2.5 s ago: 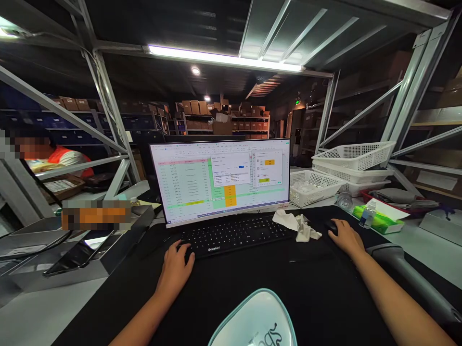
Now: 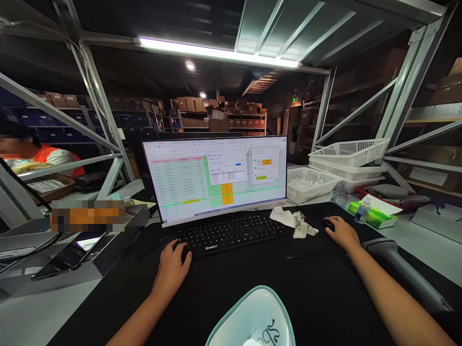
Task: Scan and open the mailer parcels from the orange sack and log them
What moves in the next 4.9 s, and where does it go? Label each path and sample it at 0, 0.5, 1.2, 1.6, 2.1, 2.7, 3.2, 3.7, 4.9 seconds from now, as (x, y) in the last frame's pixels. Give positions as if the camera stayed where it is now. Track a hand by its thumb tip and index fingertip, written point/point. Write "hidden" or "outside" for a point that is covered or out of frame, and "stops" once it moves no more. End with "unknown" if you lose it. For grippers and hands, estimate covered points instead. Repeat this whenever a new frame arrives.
left hand: (187, 250)/(186, 244) (187, 250)/(186, 244) (187, 251)/(186, 245) (187, 251)/(186, 245) (187, 251)/(187, 245) (187, 253)/(188, 246) (187, 252)/(187, 245) (187, 253)/(188, 246) (195, 258)/(194, 245)

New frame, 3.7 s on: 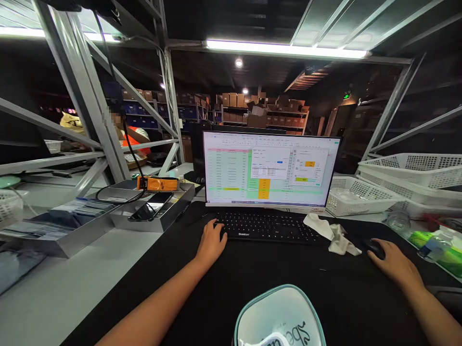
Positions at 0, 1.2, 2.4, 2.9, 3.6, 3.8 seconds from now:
black computer mouse: (376, 249) (376, 248) (381, 251) (369, 243) (381, 255) (375, 253)
left hand: (223, 232)/(223, 227) (229, 239)/(229, 227) (230, 242)/(231, 228) (230, 241)/(230, 227) (232, 244)/(232, 229) (234, 245)/(234, 226)
right hand: (369, 250)/(370, 241) (369, 250)/(367, 241) (275, 229)/(273, 218) (363, 243)/(363, 236) (370, 253)/(370, 242) (371, 254)/(369, 243)

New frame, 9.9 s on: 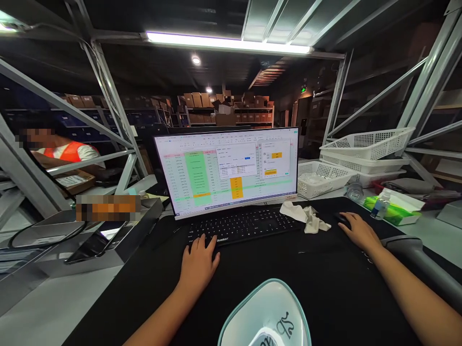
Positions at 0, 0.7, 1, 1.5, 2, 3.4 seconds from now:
right hand: (340, 222)/(340, 214) (340, 222)/(339, 215) (341, 222)/(339, 215) (340, 222)/(338, 216) (340, 224)/(340, 214) (250, 223)/(250, 215)

